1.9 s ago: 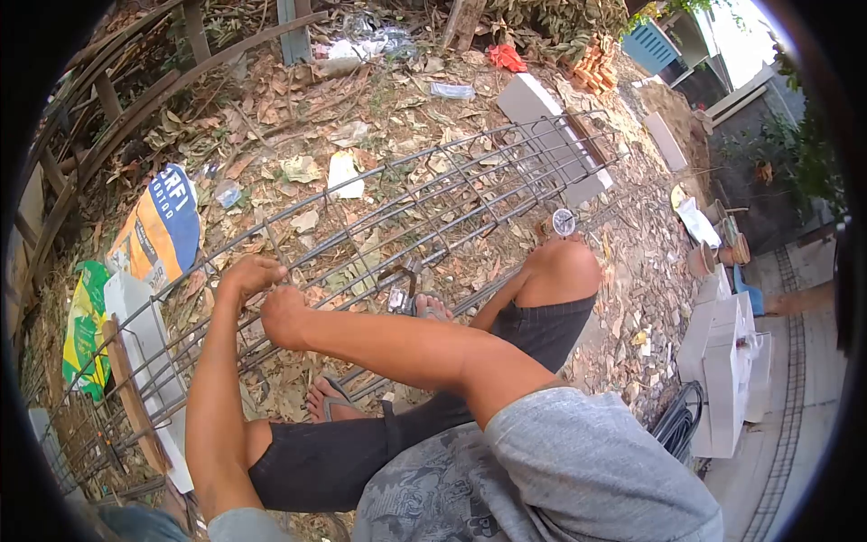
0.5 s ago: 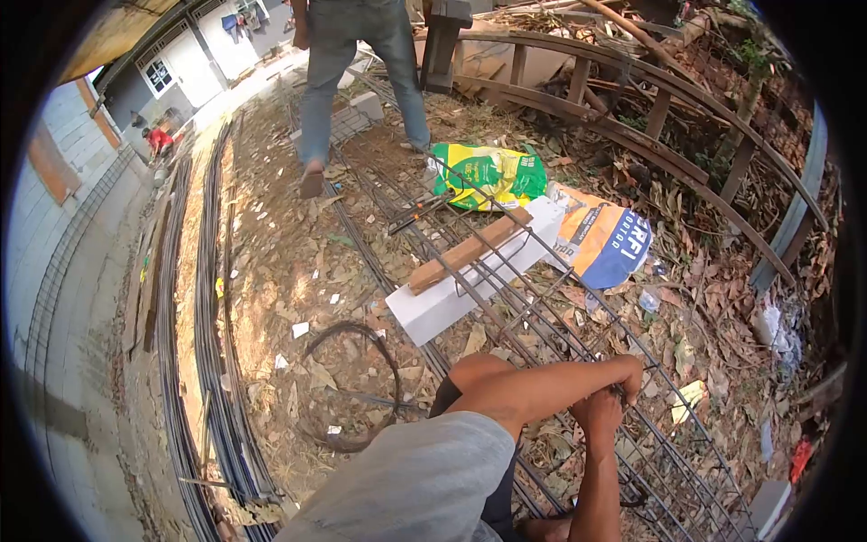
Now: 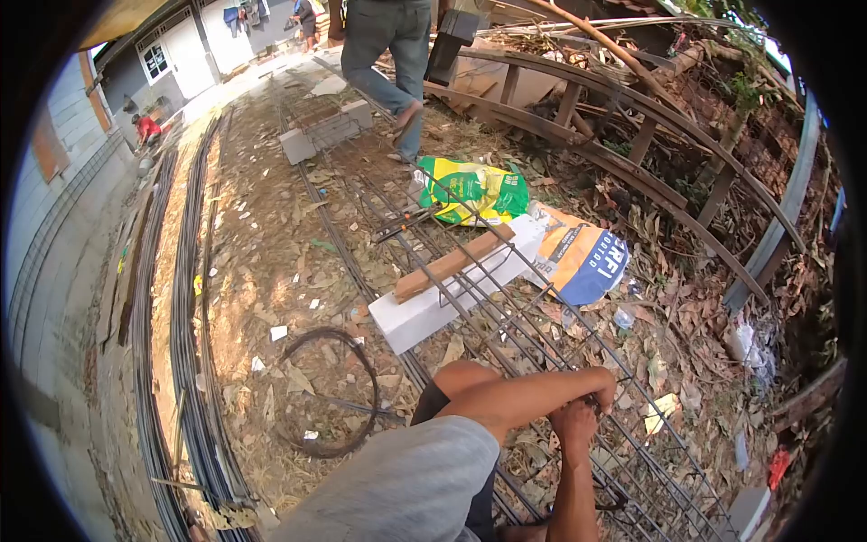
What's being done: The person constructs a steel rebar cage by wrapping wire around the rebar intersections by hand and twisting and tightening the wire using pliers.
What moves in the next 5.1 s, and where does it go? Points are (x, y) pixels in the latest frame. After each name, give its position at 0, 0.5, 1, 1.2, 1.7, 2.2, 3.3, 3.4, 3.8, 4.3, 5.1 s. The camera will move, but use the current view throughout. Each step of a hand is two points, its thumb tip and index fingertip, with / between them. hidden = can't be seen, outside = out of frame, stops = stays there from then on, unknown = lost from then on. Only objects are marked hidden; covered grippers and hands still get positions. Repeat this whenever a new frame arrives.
right hand: (555, 401)/(576, 406) (555, 405)/(565, 406) (557, 406)/(560, 412) (557, 406)/(559, 413) (555, 410)/(559, 413) (628, 394)/(625, 395) (618, 413)/(614, 405) (618, 415)/(615, 408) (618, 417)/(617, 411) (615, 418)/(615, 415) (623, 411)/(626, 417)

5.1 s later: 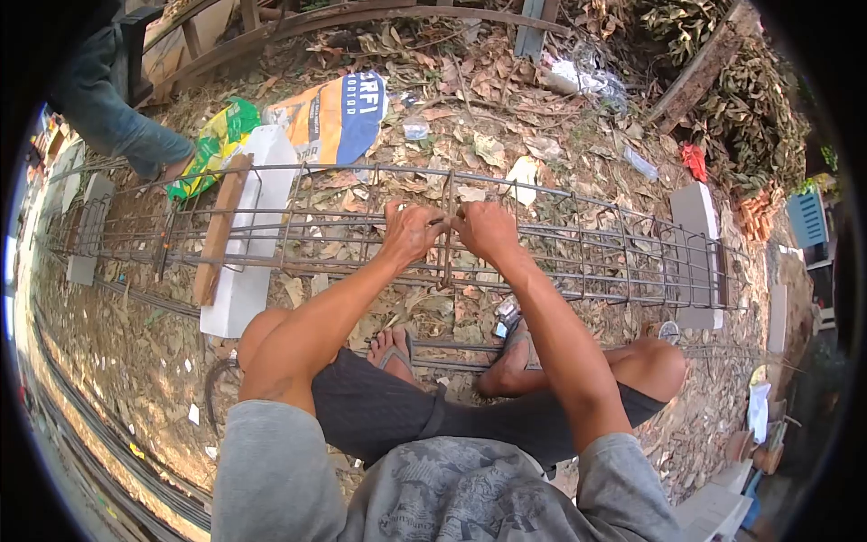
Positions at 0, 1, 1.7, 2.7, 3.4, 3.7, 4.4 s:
steel pliers: hidden (603, 288) (638, 240) (401, 215) (411, 221) (423, 220) (425, 216)
left hand: (444, 226)/(444, 218) (468, 267)/(433, 237) (459, 268)/(443, 258) (435, 212)/(449, 221) (427, 210)/(446, 227) stops
right hand: (459, 212)/(471, 214) (543, 294)/(551, 285) (620, 239)/(603, 229) (502, 203)/(472, 186) (486, 219)/(487, 202) (493, 219)/(495, 198) (503, 208)/(486, 178)

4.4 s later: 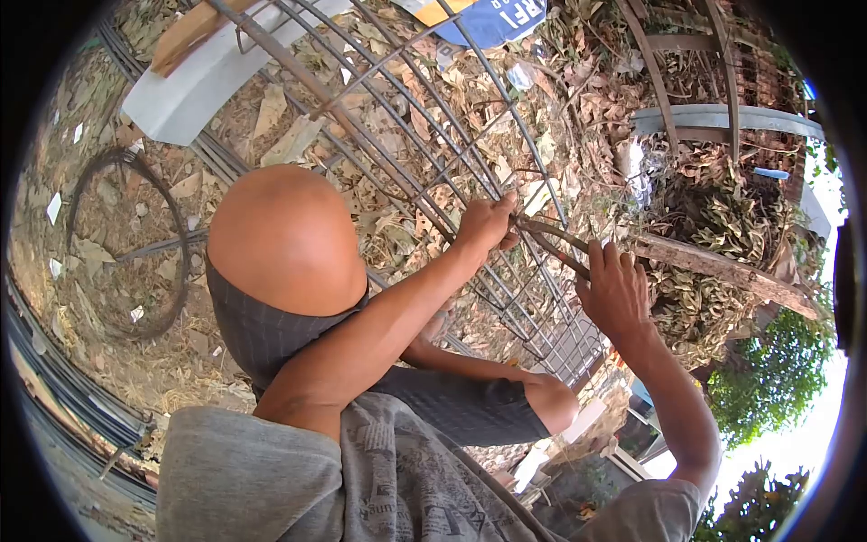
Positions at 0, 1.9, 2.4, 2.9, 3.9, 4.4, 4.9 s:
steel pliers: (553, 240) (543, 262) (530, 267) (518, 268) (495, 270) hidden hidden
thin tie wire: hidden hidden (507, 206) (541, 250) (532, 236) (547, 319) (529, 328)
left hand: (512, 192)/(515, 218) (510, 193)/(504, 227) (518, 208)/(509, 217) (548, 261)/(541, 262) (538, 239)/(534, 236) (549, 338)/(539, 331) (525, 338)/(511, 336)
right hand: (581, 277)/(596, 246) (558, 291)/(550, 308) (553, 299)/(536, 307) (557, 321)/(539, 311) (542, 307)/(541, 299) (562, 324)/(541, 301) (564, 326)/(552, 308)

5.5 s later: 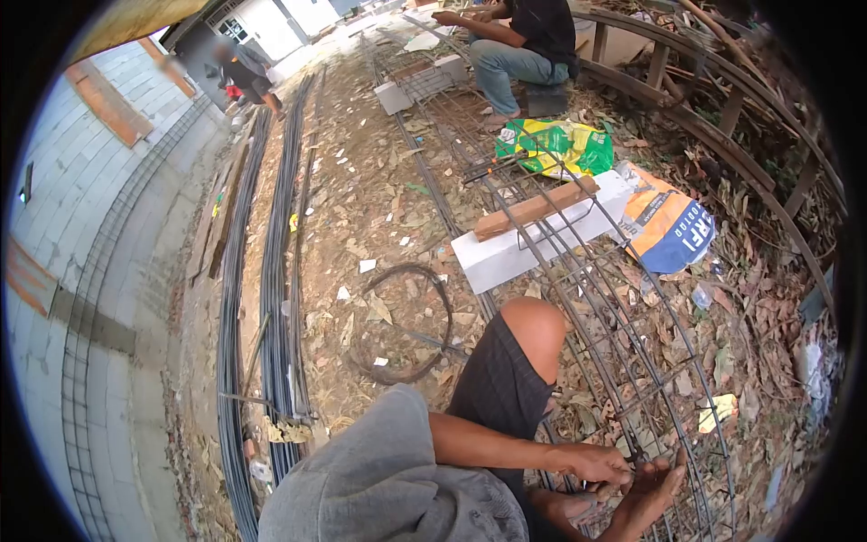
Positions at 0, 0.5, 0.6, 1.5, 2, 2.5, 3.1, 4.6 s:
thin tie wire: (634, 472) (641, 485) (638, 493) (633, 309) (640, 311) (638, 316) (634, 319) (623, 314)
left hand: (627, 479)/(617, 493) (639, 482)/(618, 502) (634, 492)/(612, 508) (634, 297)/(623, 314) (635, 310)/(627, 325) (635, 315)/(629, 327) (635, 313)/(630, 325) (635, 302)/(633, 317)
right hand: (685, 465)/(684, 451) (687, 476)/(686, 462) (685, 479)/(682, 466) (692, 368)/(691, 359) (654, 321)/(645, 319) (643, 322)/(648, 322) (629, 334)/(643, 326) (609, 328)/(610, 332)

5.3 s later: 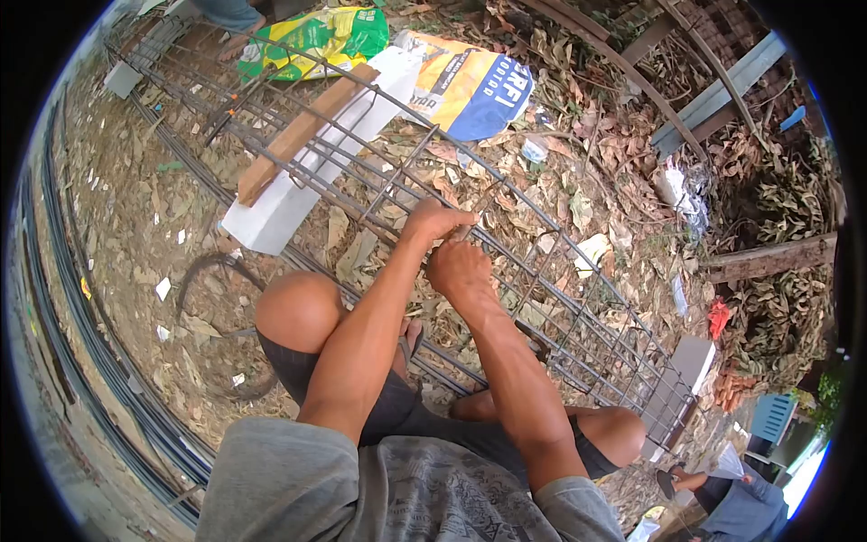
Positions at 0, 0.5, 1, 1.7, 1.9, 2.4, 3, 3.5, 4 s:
steel pliers: (531, 341) (531, 341) (531, 341) hidden hidden hidden hidden hidden (553, 354)
thin tie wire: (463, 233) (458, 243) (473, 214) (466, 218) (465, 225) hidden hidden hidden hidden
left hand: (476, 219)/(462, 226) (475, 215)/(465, 226) (473, 215)/(474, 219) (455, 214)/(457, 213) (452, 218)/(456, 209) (457, 211)/(458, 211) (457, 198)/(462, 206) stops
right hand: (443, 258)/(453, 258) (451, 251)/(458, 257) (469, 207)/(489, 200) (474, 205)/(477, 200) (469, 220)/(473, 222) (474, 232)/(484, 221) (473, 219)/(477, 214) (538, 320)/(554, 313) (537, 358)/(550, 347)

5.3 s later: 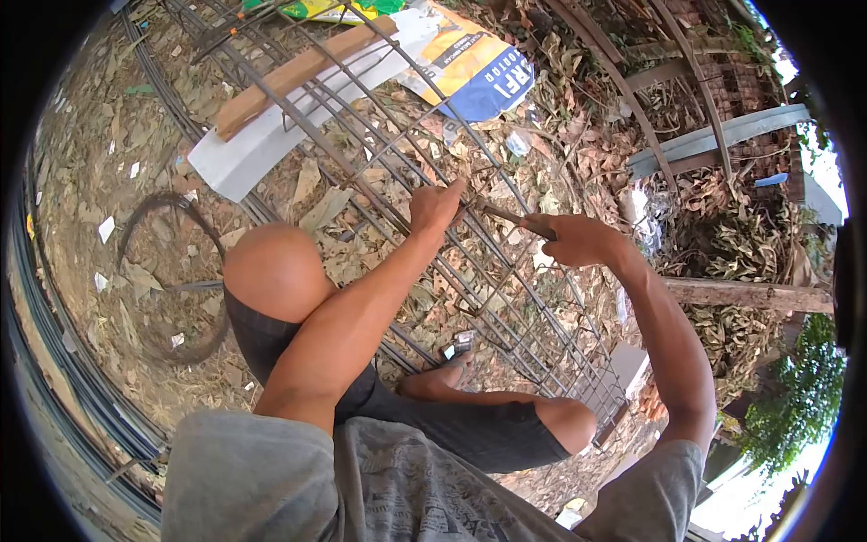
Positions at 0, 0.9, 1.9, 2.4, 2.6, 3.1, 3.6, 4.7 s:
right hand: (550, 249)/(526, 219) (525, 238)/(532, 232) (534, 249)/(543, 224) (532, 248)/(547, 267) (534, 276)/(546, 246) (551, 252)/(561, 223) (543, 266)/(557, 249) (554, 246)/(554, 218)

